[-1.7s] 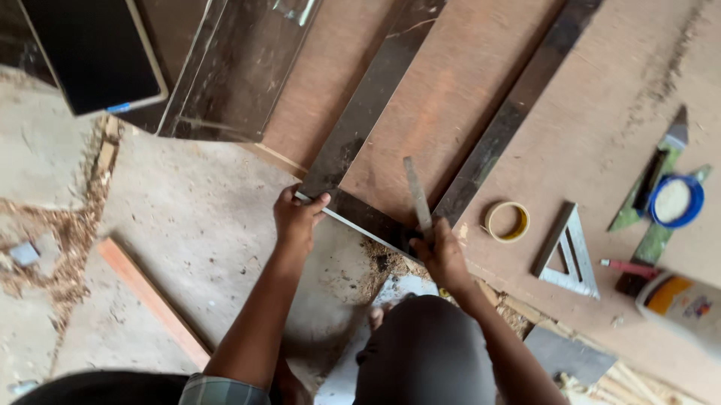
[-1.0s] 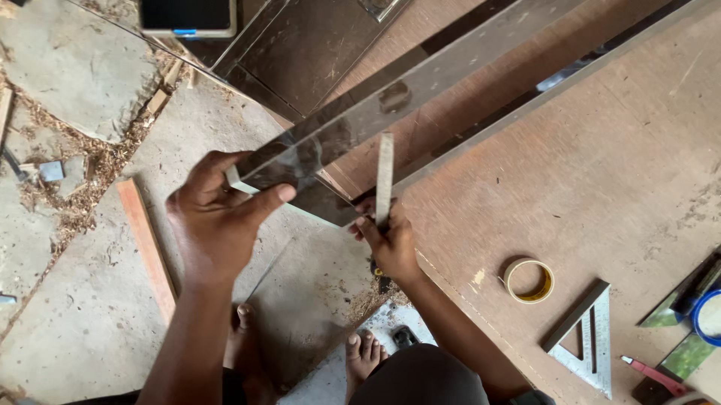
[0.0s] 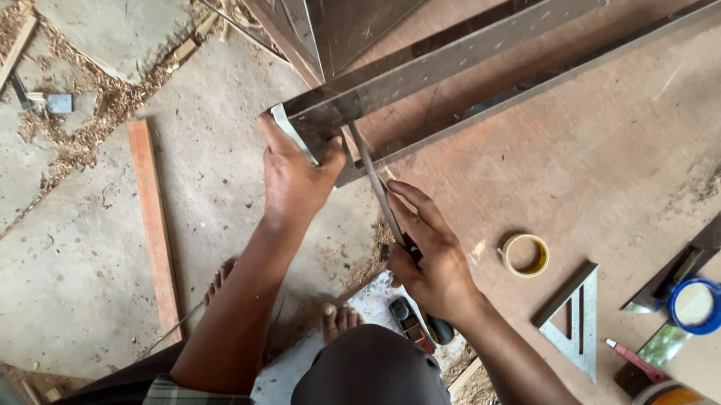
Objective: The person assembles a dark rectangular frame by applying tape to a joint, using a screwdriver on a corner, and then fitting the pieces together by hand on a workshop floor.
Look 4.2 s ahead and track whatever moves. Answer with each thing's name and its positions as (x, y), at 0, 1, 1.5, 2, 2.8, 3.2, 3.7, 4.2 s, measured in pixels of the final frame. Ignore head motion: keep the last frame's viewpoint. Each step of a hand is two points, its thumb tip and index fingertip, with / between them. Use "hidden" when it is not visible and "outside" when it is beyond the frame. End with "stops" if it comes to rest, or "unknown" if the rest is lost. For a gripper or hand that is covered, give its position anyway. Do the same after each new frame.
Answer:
dark rectangular frame: (451, 77) (428, 65) (424, 70) (436, 76) (450, 91) (445, 88) stops
metal file with black and yellow handle: (397, 231) (379, 225) (372, 225) (379, 223) (391, 226) (382, 205) (396, 232) (392, 236)
left hand: (334, 141)/(288, 112) (320, 147)/(259, 116) (322, 153)/(268, 126) (330, 157)/(279, 136) (335, 176)/(284, 154) (336, 172)/(301, 149) (340, 169)/(298, 146) (341, 169)/(308, 150)
right hand: (401, 247)/(391, 192) (390, 241)/(377, 188) (382, 239)/(363, 184) (387, 236)/(369, 189) (390, 241)/(380, 191) (385, 224)/(375, 174) (397, 247)/(385, 201) (393, 240)/(382, 193)

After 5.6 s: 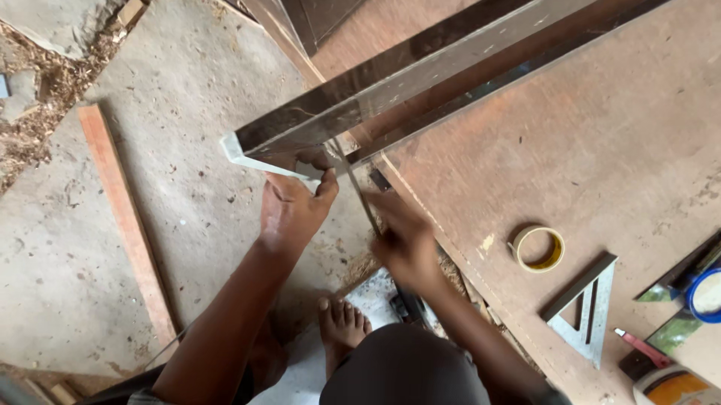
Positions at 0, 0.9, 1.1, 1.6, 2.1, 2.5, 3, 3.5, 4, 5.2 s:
dark rectangular frame: (411, 81) (412, 79) (431, 83) (420, 87) (407, 86) (416, 89) (430, 96) (443, 114) (471, 123) (456, 116)
metal file with black and yellow handle: (375, 227) (373, 222) (358, 193) (381, 214) (387, 231) (386, 222) (423, 193) (403, 268) (377, 223) (372, 225)
left hand: (331, 174)/(286, 152) (339, 170)/(321, 159) (341, 181)/(300, 164) (340, 178)/(302, 162) (342, 180)/(288, 163) (343, 185)/(298, 161) (333, 197)/(260, 155) (311, 178)/(223, 164) (329, 189)/(215, 213) (326, 187)/(225, 225)
right hand: (382, 241)/(369, 198) (379, 232)/(365, 187) (364, 205)/(354, 161) (386, 224)/(379, 182) (394, 241)/(383, 204) (389, 230)/(383, 191) (415, 239)/(441, 182) (415, 337)/(416, 262) (381, 286)/(380, 211) (382, 294)/(374, 218)

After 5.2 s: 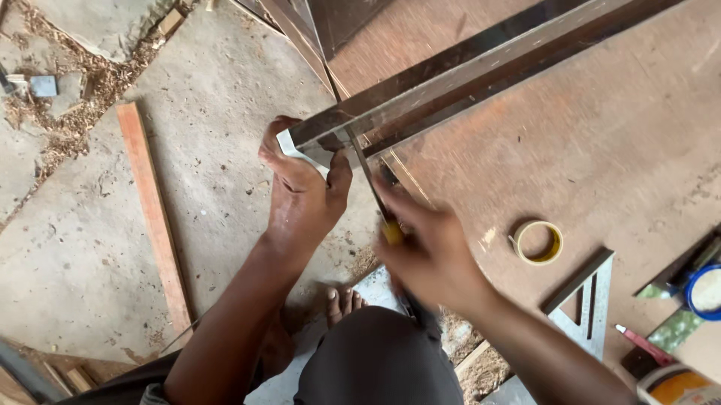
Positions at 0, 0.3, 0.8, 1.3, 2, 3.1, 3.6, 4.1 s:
dark rectangular frame: (445, 79) (446, 69) (458, 78) (452, 90) (440, 85) (435, 82) (364, 103) hidden
metal file with black and yellow handle: (376, 197) (402, 227) (400, 238) (385, 209) (533, 198) stops
left hand: (334, 152)/(249, 160) (329, 145)/(235, 146) (341, 153)/(255, 130) (341, 155)/(256, 153) (346, 146)/(278, 101) (335, 154)/(247, 127) (332, 163)/(238, 155) unknown
right hand: (381, 240)/(375, 170) (412, 268)/(398, 195) (409, 278)/(397, 210) (396, 248)/(387, 189) (412, 187)/(412, 162) (394, 177)/(390, 156) (416, 292)/(421, 272) (487, 326)/(496, 319)

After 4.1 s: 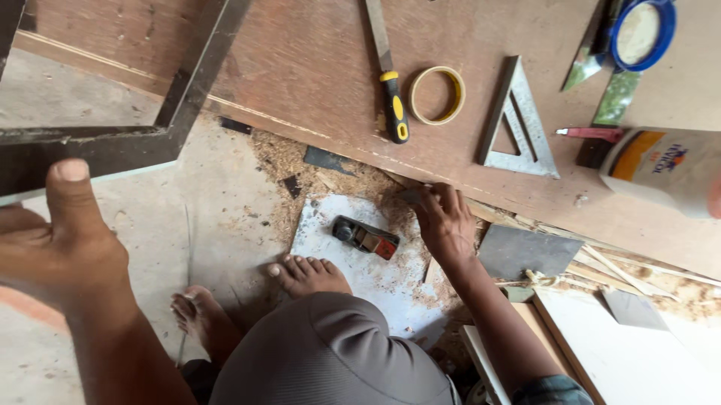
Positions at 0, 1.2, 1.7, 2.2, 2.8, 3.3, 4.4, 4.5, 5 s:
dark rectangular frame: hidden (2, 104) outside outside (11, 81) (35, 76) (64, 67) (35, 72) (42, 76)
small grey laminate scrap: (411, 198) (344, 190) hidden hidden hidden hidden hidden hidden hidden
small dark laminate scrap: (292, 186) (292, 186) (284, 191) (215, 182) (60, 163) hidden hidden (14, 173) (61, 163)
right hand: (413, 204)/(417, 193) (357, 183)/(356, 180) (294, 195)/(287, 177) (269, 199)/(265, 193) (99, 156)/(78, 153) (56, 166)/(19, 164) (53, 171)/(7, 162) (57, 169)/(12, 162) (92, 156)/(65, 165)

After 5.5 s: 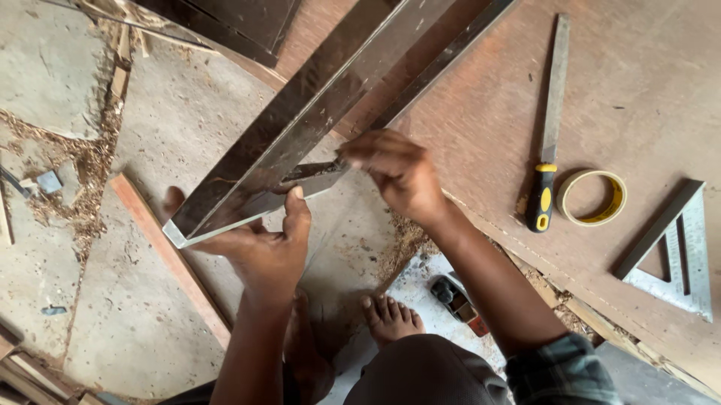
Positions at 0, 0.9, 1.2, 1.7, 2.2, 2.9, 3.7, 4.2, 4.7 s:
dark rectangular frame: (321, 107) (308, 107) (306, 108) (324, 106) (332, 112) (347, 113) (354, 113) (327, 111) (307, 115)
small dark laminate scrap: (340, 161) (306, 155) (323, 153) (370, 158) (417, 164) stops
left hand: (294, 195)/(178, 211) (313, 184)/(225, 184) (313, 180)/(204, 201) (308, 181)/(202, 213) (312, 181)/(212, 198) (312, 191)/(238, 192) (316, 185)/(297, 182) (330, 173)/(299, 158) (330, 170)/(271, 173)
right hand: (355, 158)/(339, 166) (323, 157)/(322, 151) (333, 149)/(329, 146) (395, 134)/(370, 137) (360, 198)/(348, 166) (366, 167)/(367, 173) (366, 149)/(359, 150) (341, 160)/(339, 126) (344, 165)/(333, 137)

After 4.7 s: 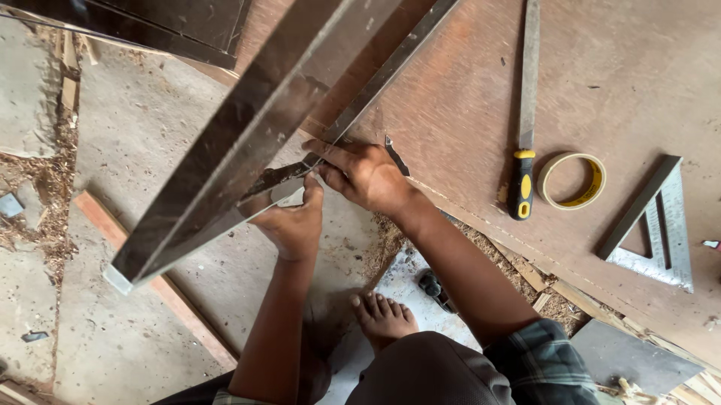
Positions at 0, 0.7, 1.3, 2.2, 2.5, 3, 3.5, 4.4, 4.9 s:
dark rectangular frame: (276, 118) (293, 102) (360, 123) (384, 134) stops
left hand: (307, 174)/(244, 183) (343, 213)/(265, 209) (379, 247)/(318, 225) (342, 233)/(306, 213) (306, 219)/(302, 170) (362, 260)/(364, 230) (347, 249)/(356, 230) (292, 223)/(301, 202) (289, 221)/(288, 196)
right hand: (321, 168)/(306, 141) (362, 192)/(351, 174) (457, 211)/(450, 206) (450, 245)/(444, 243) (389, 265)/(399, 228) (382, 270)/(405, 236) stops

